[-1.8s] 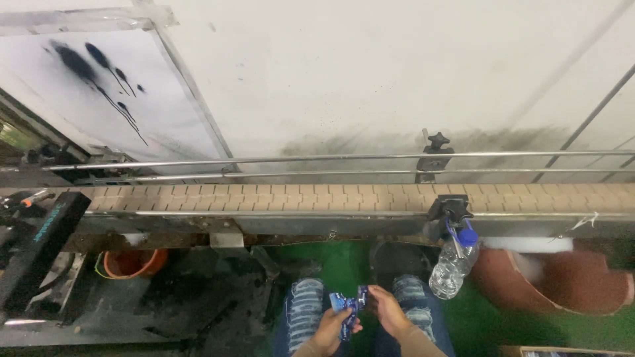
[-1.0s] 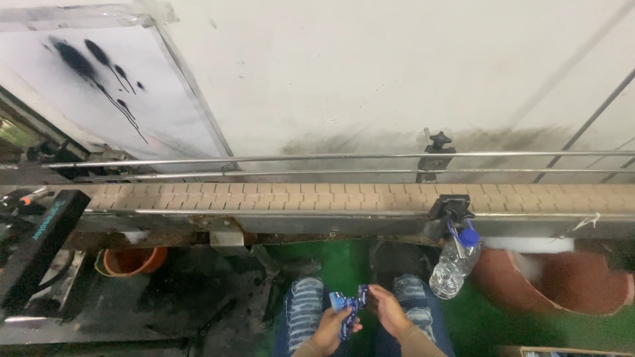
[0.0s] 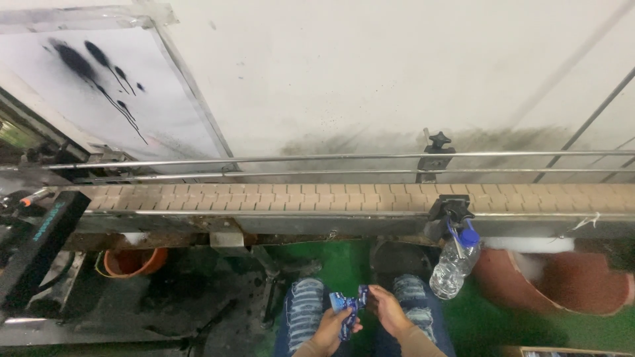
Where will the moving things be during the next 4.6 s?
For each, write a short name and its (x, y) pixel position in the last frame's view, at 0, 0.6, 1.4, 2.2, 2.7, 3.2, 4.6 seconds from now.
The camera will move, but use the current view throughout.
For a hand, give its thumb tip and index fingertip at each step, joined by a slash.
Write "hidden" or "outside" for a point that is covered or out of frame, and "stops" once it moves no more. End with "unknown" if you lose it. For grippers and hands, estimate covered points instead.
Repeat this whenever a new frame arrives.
blue label sleeve: (362, 295) (363, 295) (363, 295) (362, 294) (363, 294) (363, 292) (324, 186)
right hand: (369, 286)/(366, 290) (368, 287)/(364, 291) (369, 286)/(365, 290) (370, 286)/(367, 290) (369, 286)/(365, 290) (369, 285)/(365, 289) (336, 194)/(336, 186)

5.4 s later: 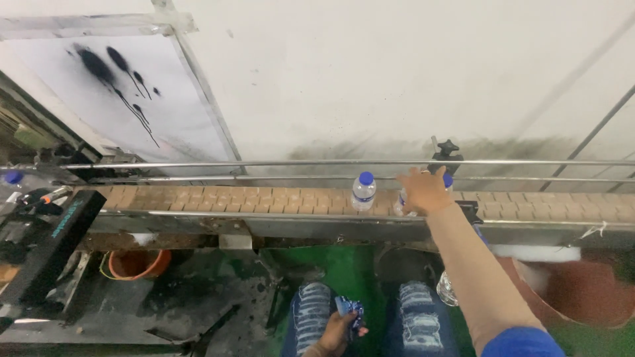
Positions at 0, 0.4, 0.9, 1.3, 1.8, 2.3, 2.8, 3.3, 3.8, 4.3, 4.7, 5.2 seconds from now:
stack of blue label sleeves: (350, 311) (350, 313) (349, 314) (347, 315) (350, 317) (352, 317) (352, 316) (353, 315) (352, 312) (351, 315) (349, 312) (339, 285)
blue label sleeve: (404, 197) (526, 200) (526, 200) (526, 200) (526, 200) (526, 200) hidden hidden hidden hidden hidden hidden
blue label sleeve: hidden hidden hidden (374, 309) (383, 298) (383, 296) (383, 296) (379, 296) (343, 213) (330, 184) (365, 199) (579, 195)
left hand: (356, 309)/(359, 313) (360, 312)/(365, 312) (360, 311)/(360, 310) (360, 312)/(365, 311) (356, 312)/(362, 314) (364, 314)/(366, 317) (359, 309)/(363, 315) (359, 314)/(364, 316) (354, 308)/(362, 318) (357, 314)/(361, 317) (352, 310)/(358, 315) (349, 280)/(351, 279)
right hand: (401, 213)/(395, 175) (357, 312)/(366, 280) (362, 322)/(363, 317) (375, 307)/(373, 309) (384, 294)/(375, 294) (385, 292)/(374, 294) (384, 293)/(376, 294) (379, 294)/(375, 297) (338, 231)/(336, 224) (341, 190)/(332, 167) (370, 206)/(373, 194) (351, 290)/(355, 292)

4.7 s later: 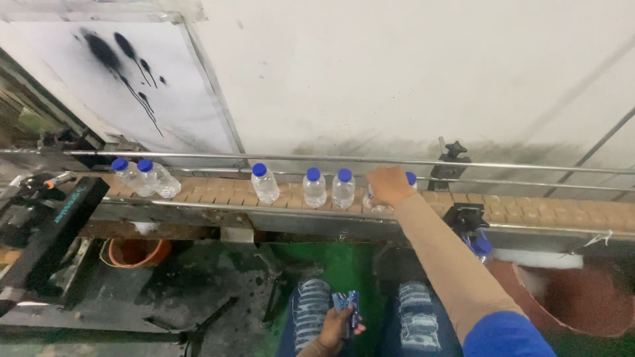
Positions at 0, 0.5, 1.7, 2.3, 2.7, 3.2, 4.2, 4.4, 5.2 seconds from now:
stack of blue label sleeves: (347, 306) (339, 279) (351, 278) (367, 308) (357, 301) (347, 295) (344, 297) (333, 295) (345, 300)
blue label sleeve: (373, 193) (599, 194) (599, 194) (599, 194) (599, 194) hidden hidden hidden hidden
blue label sleeve: hidden hidden (390, 242) (451, 188) (509, 191) (634, 198) (634, 198) (634, 198) hidden
blue label sleeve: hidden hidden hidden hidden hidden (385, 260) (553, 211) (592, 199) (592, 199)
blue label sleeve: hidden hidden hidden hidden hidden hidden hidden (347, 284) (323, 172)
left hand: (351, 304)/(357, 309) (349, 274)/(351, 274) (366, 271)/(365, 283) (372, 302)/(381, 299) (366, 295)/(368, 296) (350, 286)/(359, 285) (352, 290)/(355, 291) (340, 284)/(347, 287) (351, 298)/(356, 297)
right hand: (373, 202)/(376, 190) (351, 285)/(355, 287) (393, 238)/(392, 242) (449, 196)/(449, 180) (448, 180)/(458, 166) (371, 263)/(372, 272) (391, 219)/(395, 210) (347, 291)/(347, 282) (319, 178)/(319, 171)

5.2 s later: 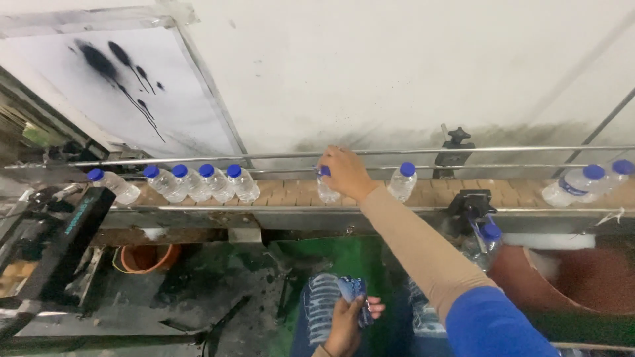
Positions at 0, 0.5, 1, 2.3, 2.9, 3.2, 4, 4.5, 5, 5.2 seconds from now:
stack of blue label sleeves: (355, 296) (352, 296) (335, 291) (336, 289) (356, 296) (362, 297) (338, 288) (353, 302) (356, 308) (356, 309)
blue label sleeve: (323, 171) (369, 189) (634, 180) (634, 180) (634, 180) (634, 180) hidden hidden hidden hidden
blue label sleeve: hidden hidden (372, 278) (515, 186) (515, 186) (515, 186) (515, 186) (515, 186) hidden hidden
blue label sleeve: hidden hidden hidden hidden (413, 192) (387, 167) (492, 178) stops
blue label sleeve: hidden hidden hidden hidden hidden hidden hidden (352, 217) (327, 171) (347, 180)
left hand: (360, 294)/(366, 292) (359, 293)/(366, 295) (345, 291)/(346, 287) (351, 281)/(352, 282) (357, 289)/(365, 284) (367, 296)/(373, 292) (351, 281)/(352, 279) (355, 297)/(365, 294) (364, 308)/(368, 310) (364, 309)/(366, 308)
right hand: (321, 175)/(320, 169) (367, 207)/(355, 169) (352, 288)/(358, 290) (352, 280)/(346, 247) (357, 204)/(353, 204) (361, 175)/(357, 154) (356, 293)/(349, 264) (330, 223)/(330, 226) (327, 173)/(306, 161) (350, 175)/(342, 180)

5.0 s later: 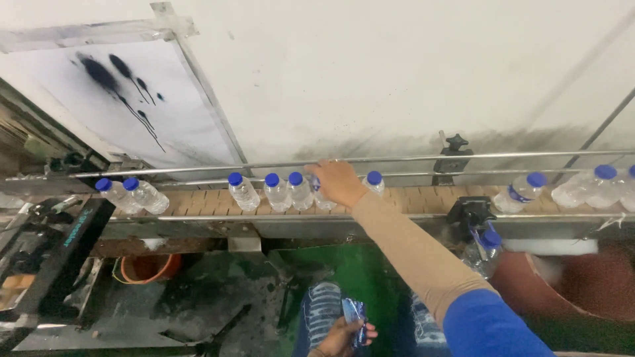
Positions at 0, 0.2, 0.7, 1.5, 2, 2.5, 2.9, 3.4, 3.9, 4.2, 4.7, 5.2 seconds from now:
stack of blue label sleeves: (354, 317) (355, 318) (344, 314) (353, 314) (356, 314) (345, 311) (341, 311) (349, 312) (355, 311) (347, 311) (347, 313) (353, 310)
blue label sleeve: (316, 183) (338, 191) (552, 192) (552, 192) (552, 192) (552, 192) (552, 192) (552, 192) hidden hidden hidden hidden
blue label sleeve: hidden hidden hidden (387, 184) (410, 189) (494, 194) (494, 194) (494, 194) (494, 194) (494, 194) (494, 194) hidden
blue label sleeve: hidden hidden hidden hidden hidden (369, 311) (361, 310) (391, 185) (439, 197) (516, 199) stops
blue label sleeve: hidden hidden hidden hidden hidden hidden hidden hidden hidden hidden (364, 284) (334, 183)
left hand: (362, 317)/(367, 319) (363, 318)/(365, 317) (356, 310)/(355, 308) (355, 310)/(366, 311) (363, 317)/(367, 315) (358, 308)/(359, 309) (349, 303)/(361, 305) (349, 311)/(362, 310) (365, 314)/(366, 312) (360, 310)/(359, 307) (343, 302)/(358, 310) (357, 310)/(364, 308)
right hand: (323, 182)/(302, 170) (346, 183)/(338, 189) (346, 297)/(348, 267) (364, 180)/(364, 184) (401, 201)/(392, 177) (355, 315)/(355, 308) (354, 298)/(359, 302) (378, 180)/(375, 158) (411, 200)/(403, 168) (359, 318)/(357, 292) (348, 267)/(348, 273) (331, 184)/(325, 167)

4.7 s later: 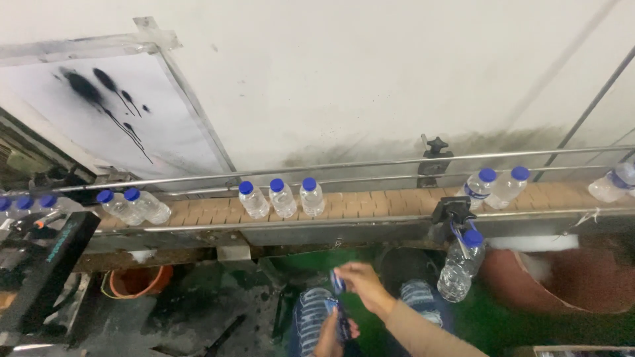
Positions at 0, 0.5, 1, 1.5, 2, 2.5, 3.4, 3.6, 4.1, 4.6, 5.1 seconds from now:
blue label sleeve: (337, 282) (304, 184) (348, 196) (427, 188) (427, 188) (427, 188) (427, 188) (427, 188) hidden hidden hidden
blue label sleeve: hidden hidden hidden hidden (323, 201) (339, 193) (426, 197) stops
blue label sleeve: hidden hidden hidden hidden hidden hidden (345, 313) (332, 274) (354, 191) (401, 195) (401, 195)
left hand: (334, 306)/(349, 313) (348, 313)/(355, 312) (350, 316)/(357, 318) (342, 308)/(343, 305) (338, 308)/(347, 307) (349, 312)/(353, 308) (343, 310)/(351, 310) (333, 307)/(348, 308) (350, 316)/(360, 319) (350, 312)/(351, 313) (333, 304)/(347, 309)
right hand: (336, 270)/(336, 276) (316, 188)/(310, 172) (353, 210)/(343, 172) (344, 321)/(349, 318) (321, 205)/(319, 202) (345, 204)/(337, 189) (347, 314)/(346, 311) (335, 269)/(333, 270) (362, 192)/(345, 181) (350, 242)/(351, 227) (350, 265)/(345, 267)

